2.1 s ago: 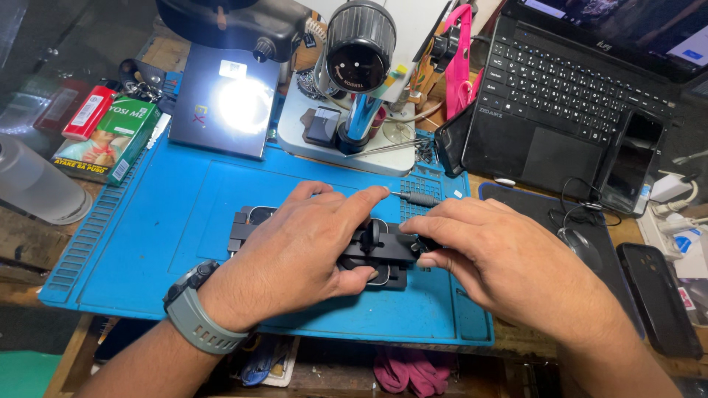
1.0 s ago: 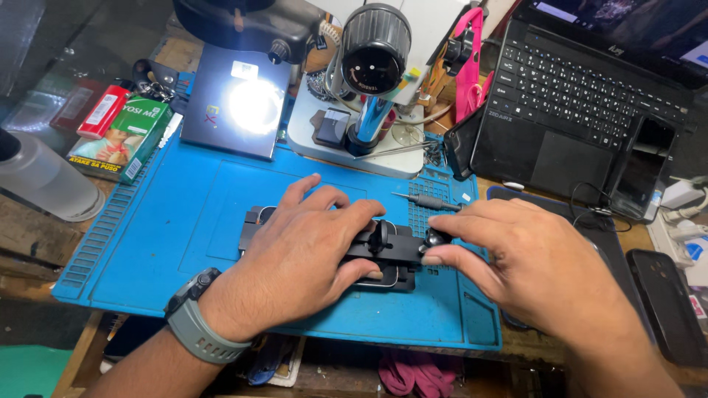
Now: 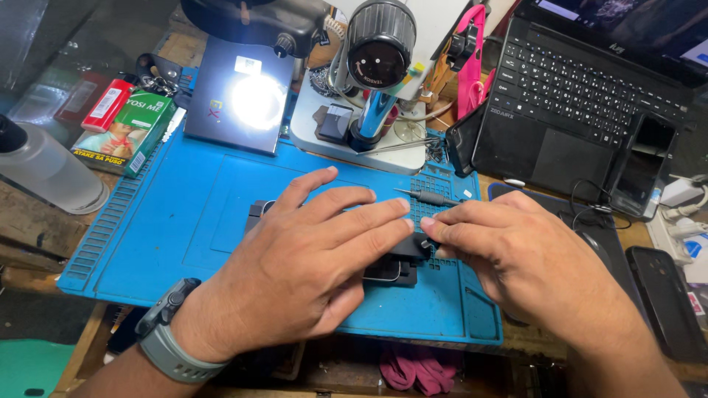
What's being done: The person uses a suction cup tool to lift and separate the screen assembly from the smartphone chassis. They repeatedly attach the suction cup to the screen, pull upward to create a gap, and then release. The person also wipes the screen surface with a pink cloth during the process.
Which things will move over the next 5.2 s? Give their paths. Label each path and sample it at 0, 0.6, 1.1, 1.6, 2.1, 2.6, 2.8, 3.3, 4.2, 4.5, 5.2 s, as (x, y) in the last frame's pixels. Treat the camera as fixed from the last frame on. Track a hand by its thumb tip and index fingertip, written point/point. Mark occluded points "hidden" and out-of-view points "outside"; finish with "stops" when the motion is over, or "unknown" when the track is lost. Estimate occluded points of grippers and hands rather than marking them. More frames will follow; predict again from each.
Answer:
black suction-cup screen opener with star knob: (400, 250) (380, 249) (373, 250) (375, 247) (374, 243) (382, 252) (379, 252) (383, 250) (381, 251) (381, 251) (375, 244)
left hand: (355, 279)/(400, 225) (370, 304)/(380, 216) (369, 275)/(380, 233) (370, 275)/(377, 231) (369, 295)/(381, 211) (379, 281)/(389, 234) (381, 281)/(385, 239) (374, 271)/(383, 237) (384, 275)/(385, 237) (383, 274)/(381, 239) (374, 268)/(364, 231)
right hand: (466, 257)/(428, 230) (442, 259)/(438, 234) (434, 258)/(450, 230) (408, 252)/(434, 227) (429, 259)/(447, 231) (431, 258)/(457, 238) (439, 267)/(452, 231) (440, 268)/(442, 221) (441, 267)/(434, 220) (440, 274)/(431, 227) (442, 264)/(436, 228)

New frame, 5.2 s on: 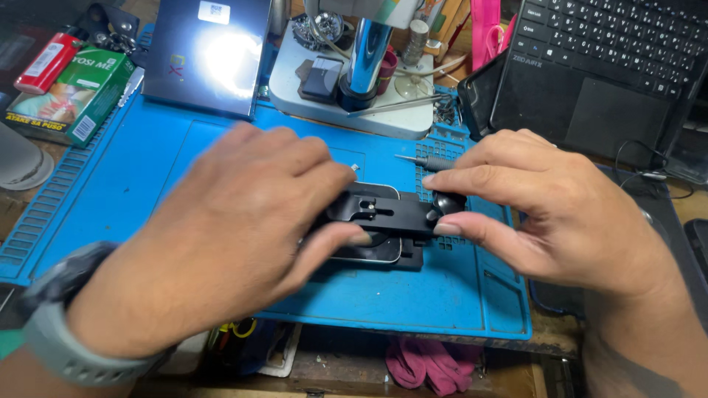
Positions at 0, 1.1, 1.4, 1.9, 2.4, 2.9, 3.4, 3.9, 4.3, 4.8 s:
black suction-cup screen opener with star knob: (360, 211) (345, 213) (346, 215) (346, 216) (347, 220) (354, 219) (358, 219) (361, 218) (362, 219) (389, 214)
left hand: (357, 241)/(342, 193) (352, 250)/(361, 163) (355, 250)/(366, 183) (358, 251)/(363, 197) (358, 255)/(361, 204) (358, 254)/(362, 204) (358, 251)/(373, 197) (363, 244)/(379, 172) (373, 247)/(389, 160) (391, 232)/(398, 198)
right hand: (448, 235)/(440, 188) (441, 233)/(436, 179) (441, 235)/(442, 176) (441, 235)/(438, 176) (463, 238)/(442, 191) (456, 230)/(438, 191) (463, 233)/(434, 196) (460, 233)/(428, 195) stops

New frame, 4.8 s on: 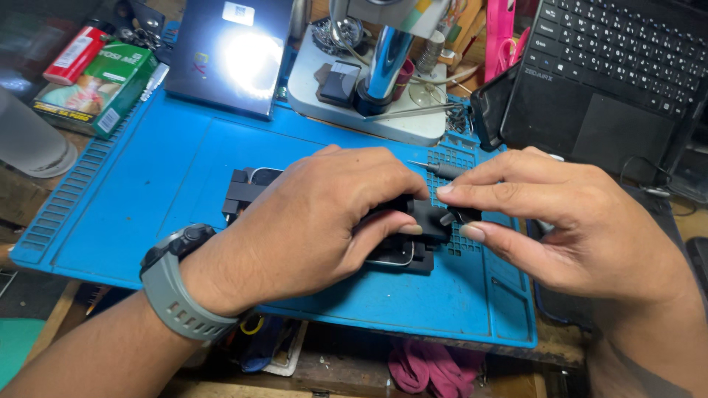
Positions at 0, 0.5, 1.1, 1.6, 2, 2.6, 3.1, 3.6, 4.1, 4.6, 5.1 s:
black suction-cup screen opener with star knob: (412, 216) (414, 225) (426, 224) (396, 214) (374, 219) (417, 224) (423, 219) (431, 223) (436, 225) (400, 220) (391, 219)
left hand: (415, 233)/(424, 200) (417, 217)/(402, 195) (421, 196)/(401, 182) (409, 237)/(398, 185) (369, 284)/(367, 206) (412, 213)/(377, 198) (415, 191)/(369, 210) (408, 178)/(376, 208) (403, 167)/(378, 194) (359, 239)/(394, 195) (389, 277)/(411, 174)
right hand: (475, 238)/(449, 198) (476, 233)/(452, 192) (472, 230)/(452, 184) (483, 217)/(455, 190) (484, 231)/(460, 209) (478, 230)/(456, 203) (478, 239)/(458, 199) (475, 235)/(458, 200) (475, 235)/(460, 201) (477, 235)/(459, 201) (475, 232)/(460, 195)

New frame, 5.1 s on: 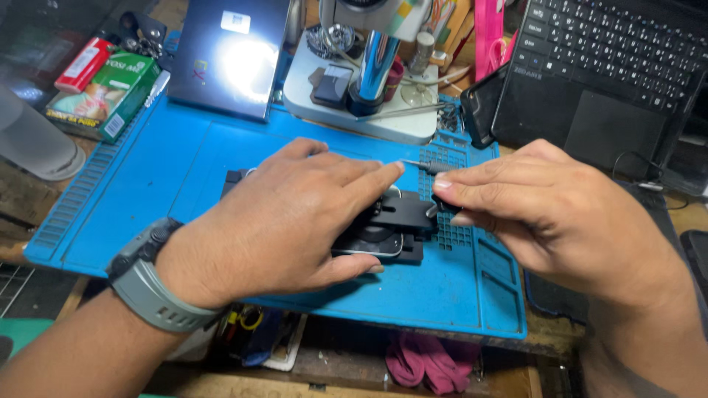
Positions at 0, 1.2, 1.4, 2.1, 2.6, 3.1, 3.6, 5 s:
left hand: (373, 272)/(392, 172) (371, 269)/(370, 202) (372, 245)/(350, 213) (370, 248)/(361, 207) (371, 249)/(361, 209) (375, 249)/(361, 212) stops
right hand: (455, 227)/(439, 191) (447, 227)/(457, 187) (431, 229)/(461, 197) (434, 227)/(462, 201) (421, 226)/(463, 191) (437, 230)/(455, 187) (442, 234)/(450, 193) (434, 234)/(441, 188)

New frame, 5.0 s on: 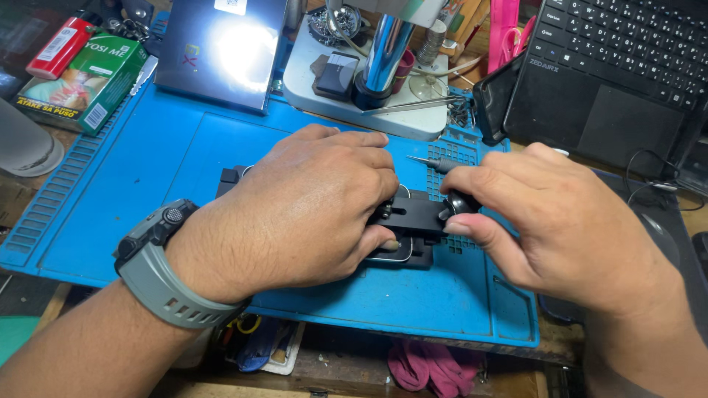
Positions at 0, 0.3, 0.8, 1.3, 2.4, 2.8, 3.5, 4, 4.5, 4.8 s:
black suction-cup screen opener with star knob: (389, 217) (386, 215) (387, 215) (389, 216) (381, 212) (365, 200) (367, 206) (363, 212) (359, 216) (359, 217)
left hand: (388, 250)/(378, 209) (389, 250)/(378, 210) (388, 248)/(377, 208) (388, 249)/(381, 205) (389, 237)/(375, 191) (373, 218)/(336, 188) (408, 245)/(374, 179) (374, 249)/(376, 191) stops
right hand: (449, 232)/(458, 185) (446, 236)/(467, 193) (452, 237)/(443, 182) (454, 235)/(444, 182) (463, 229)/(442, 186) (446, 231)/(455, 180) (459, 233)/(442, 185) (449, 244)/(442, 188) (446, 237)/(446, 180) (442, 240)/(437, 184)

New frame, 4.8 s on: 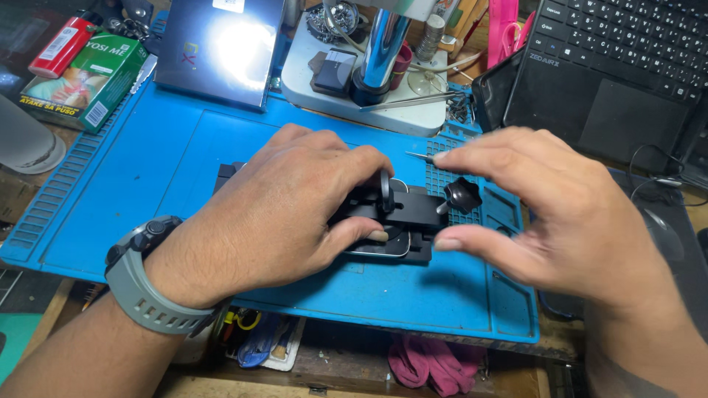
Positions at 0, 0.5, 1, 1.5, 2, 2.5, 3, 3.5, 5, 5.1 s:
black suction-cup screen opener with star knob: (361, 207) (358, 201) (365, 204) (363, 206) (363, 206) (362, 201) (381, 198) (341, 192) (333, 201) (333, 201)
left hand: (378, 241)/(381, 182) (375, 240)/(380, 181) (393, 242)/(407, 154) (383, 242)/(403, 163) (386, 242)/(405, 167) (394, 242)/(403, 150) (373, 219)/(408, 167) (332, 257)/(357, 152) (279, 260)/(297, 118) (281, 259)/(298, 121)
right hand: (443, 231)/(439, 174) (461, 218)/(447, 171) (465, 215)/(450, 170) (460, 218)/(443, 173) (449, 207)/(448, 162) (452, 186)/(445, 190) (458, 180)/(455, 184) (457, 182)/(455, 172) (443, 228)/(475, 169) (446, 229)/(482, 170)

